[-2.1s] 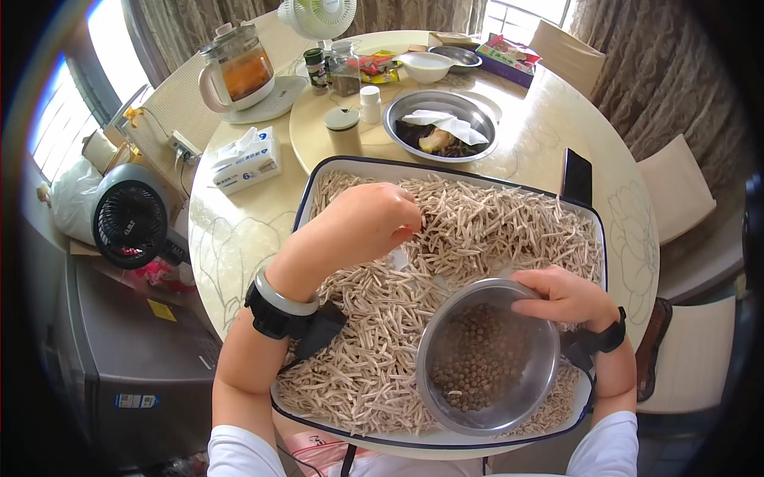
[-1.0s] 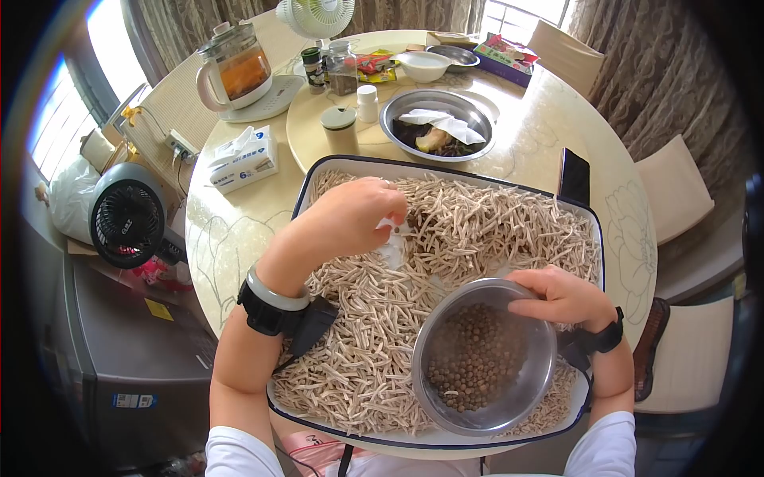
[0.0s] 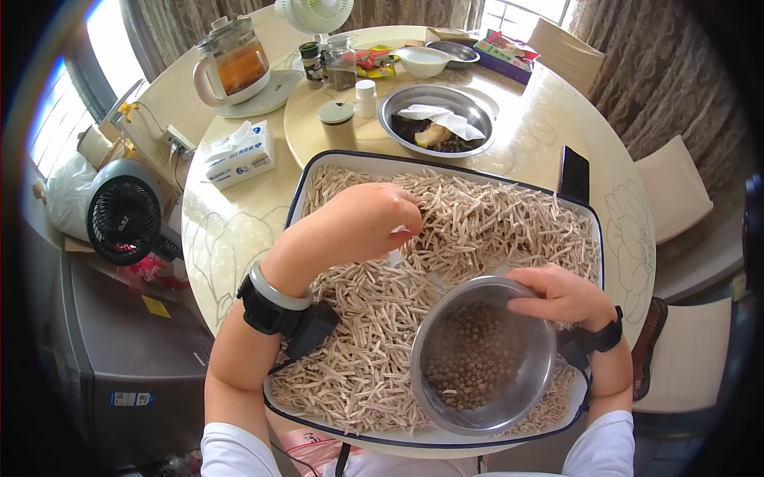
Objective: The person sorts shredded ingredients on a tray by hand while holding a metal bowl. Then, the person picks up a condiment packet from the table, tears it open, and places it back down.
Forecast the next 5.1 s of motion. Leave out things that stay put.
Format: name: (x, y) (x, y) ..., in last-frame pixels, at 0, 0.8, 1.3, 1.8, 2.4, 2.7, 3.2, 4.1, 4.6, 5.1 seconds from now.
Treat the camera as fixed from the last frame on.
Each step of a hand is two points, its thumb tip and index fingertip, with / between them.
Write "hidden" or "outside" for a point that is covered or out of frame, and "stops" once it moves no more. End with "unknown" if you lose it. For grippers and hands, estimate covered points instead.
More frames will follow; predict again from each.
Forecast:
left hand: (407, 235)/(411, 230) (389, 226)/(393, 219) (431, 228)/(444, 218) (400, 250)/(401, 247) (431, 272)/(446, 263) (407, 261)/(408, 259) (398, 264)/(399, 257) (434, 277)/(450, 268) (386, 278)/(387, 279) (424, 279)/(426, 273)

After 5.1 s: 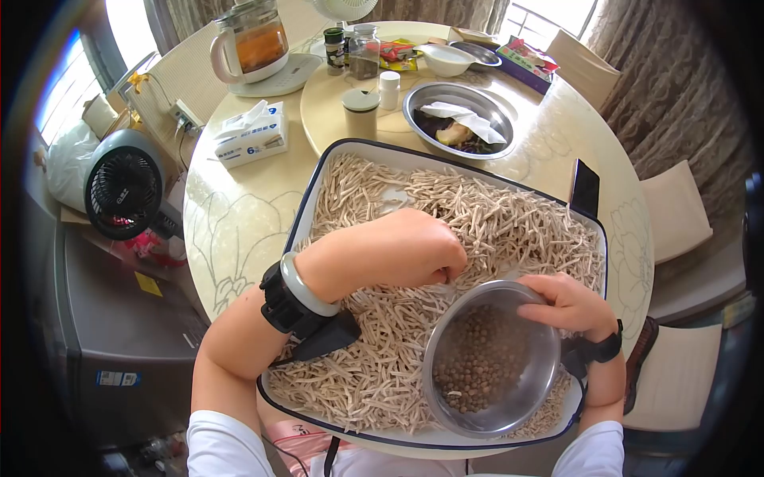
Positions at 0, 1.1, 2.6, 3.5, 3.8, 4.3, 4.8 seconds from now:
left hand: (438, 277)/(441, 272) (465, 283)/(476, 277) (406, 279)/(409, 277) (478, 316)/(484, 295) (428, 257)/(428, 254) (420, 270)/(424, 264) (413, 267)/(418, 262)

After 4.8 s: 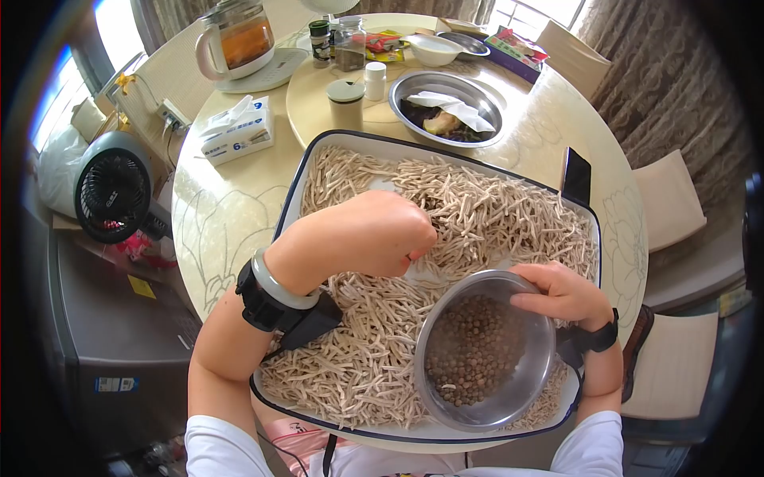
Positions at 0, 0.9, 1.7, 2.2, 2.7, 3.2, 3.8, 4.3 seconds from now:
left hand: (403, 259)/(408, 253) (406, 243)/(404, 241) (428, 256)/(434, 253) (403, 256)/(413, 251) (415, 237)/(417, 235) (406, 237)/(403, 231) (425, 239)/(427, 234) (408, 240)/(404, 236)

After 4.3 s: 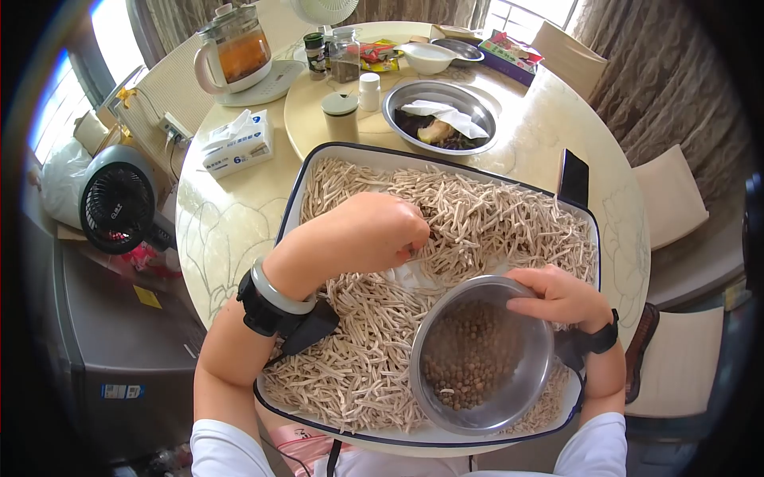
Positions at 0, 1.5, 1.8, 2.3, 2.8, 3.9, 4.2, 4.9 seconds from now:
left hand: (403, 248)/(400, 244) (384, 225)/(387, 218) (449, 297)/(469, 287) (407, 223)/(409, 220) (398, 238)/(400, 229) (399, 244)/(403, 241) (393, 246)/(399, 239) (394, 248)/(402, 243)

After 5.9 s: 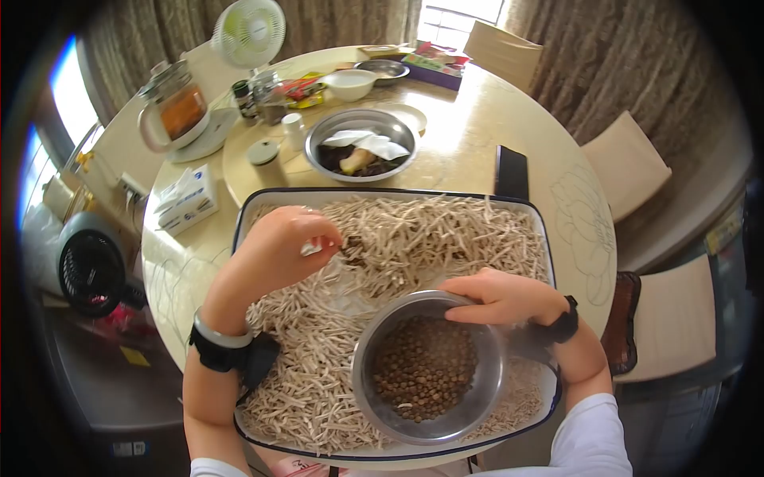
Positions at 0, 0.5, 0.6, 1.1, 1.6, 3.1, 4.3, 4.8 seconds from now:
left hand: (330, 248)/(335, 240) (325, 269)/(327, 265) (325, 266)/(325, 262) (318, 276)/(314, 274) (333, 266)/(331, 262) (358, 270)/(355, 254) (318, 245)/(322, 241) (328, 247)/(328, 241)

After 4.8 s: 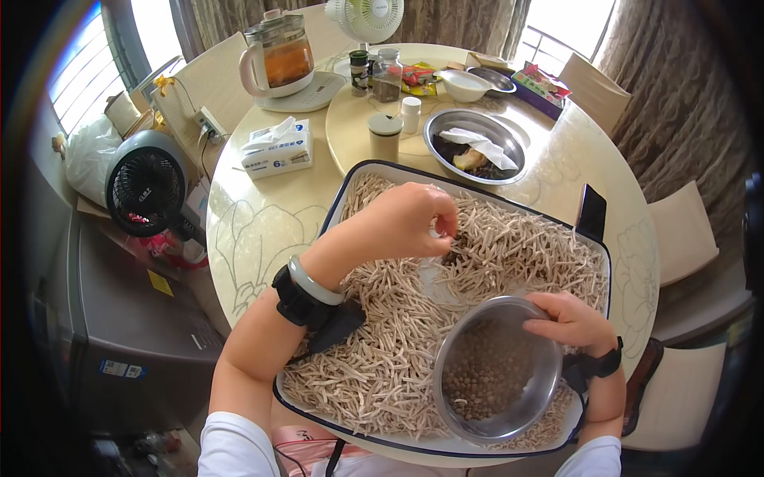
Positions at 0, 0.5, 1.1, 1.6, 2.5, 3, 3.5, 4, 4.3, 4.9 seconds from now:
left hand: (435, 233)/(436, 227) (437, 242)/(437, 239) (420, 243)/(421, 235) (457, 235)/(463, 232) (480, 294)/(492, 284) (433, 258)/(435, 256) (435, 254)/(441, 248) (441, 256)/(447, 254) (427, 255)/(428, 251) (457, 258)/(461, 254)

